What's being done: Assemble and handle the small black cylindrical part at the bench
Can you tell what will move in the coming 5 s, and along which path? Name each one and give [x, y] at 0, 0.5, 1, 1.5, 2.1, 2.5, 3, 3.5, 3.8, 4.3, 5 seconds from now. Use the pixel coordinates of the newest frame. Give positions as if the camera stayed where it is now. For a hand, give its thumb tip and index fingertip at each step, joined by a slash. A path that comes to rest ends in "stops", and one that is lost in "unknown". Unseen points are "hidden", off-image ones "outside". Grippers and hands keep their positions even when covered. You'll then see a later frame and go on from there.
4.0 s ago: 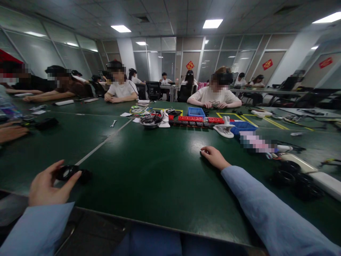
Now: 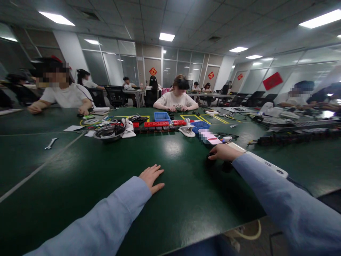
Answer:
black cylindrical ring part: [196, 159] [167, 163] [161, 156] stops
left hand: [163, 184]/[163, 171] [157, 170]/[158, 161] [162, 160]/[161, 152] [164, 163]/[163, 154] [165, 159]/[160, 154] [163, 165]/[162, 156] [164, 165]/[163, 153] [163, 164]/[164, 155] [165, 164]/[164, 155] [166, 161]/[161, 154] [165, 163]/[163, 156]
right hand: [209, 158]/[210, 157] [164, 165]/[164, 159] [165, 162]/[161, 153] [164, 166]/[162, 161] [161, 164]/[163, 156] [164, 169]/[162, 162] [163, 167]/[161, 162] [164, 168]/[161, 162] [165, 168]/[161, 161] [161, 164]/[162, 155] [165, 169]/[159, 160]

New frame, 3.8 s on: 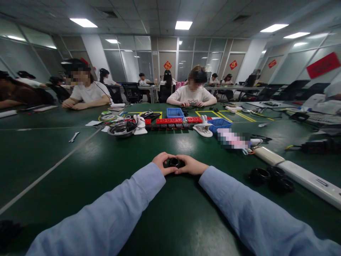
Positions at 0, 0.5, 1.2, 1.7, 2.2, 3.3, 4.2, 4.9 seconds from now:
right hand: [176, 174]/[172, 164] [171, 168]/[173, 158] [177, 175]/[170, 164] [176, 175]/[169, 162] [172, 167]/[175, 161] [174, 171]/[170, 162] unknown

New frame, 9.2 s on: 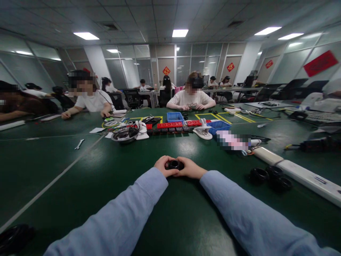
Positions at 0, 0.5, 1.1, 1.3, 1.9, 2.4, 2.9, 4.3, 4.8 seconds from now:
right hand: [174, 176]/[175, 166] [174, 177]/[169, 163] [175, 177]/[170, 169] [175, 176]/[170, 169] [174, 176]/[174, 168] [172, 176]/[169, 162] [175, 175]/[169, 167] [177, 164]/[178, 153] unknown

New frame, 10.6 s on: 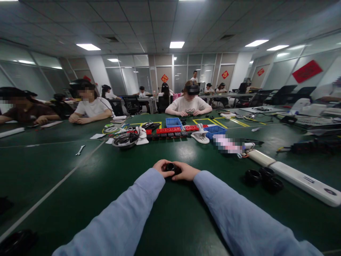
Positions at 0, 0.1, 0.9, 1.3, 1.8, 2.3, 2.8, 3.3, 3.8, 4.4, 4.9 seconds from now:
right hand: [172, 179]/[168, 165] [175, 179]/[169, 168] [174, 179]/[171, 172] [174, 178]/[171, 171] [170, 172]/[173, 165] [175, 179]/[171, 171] stops

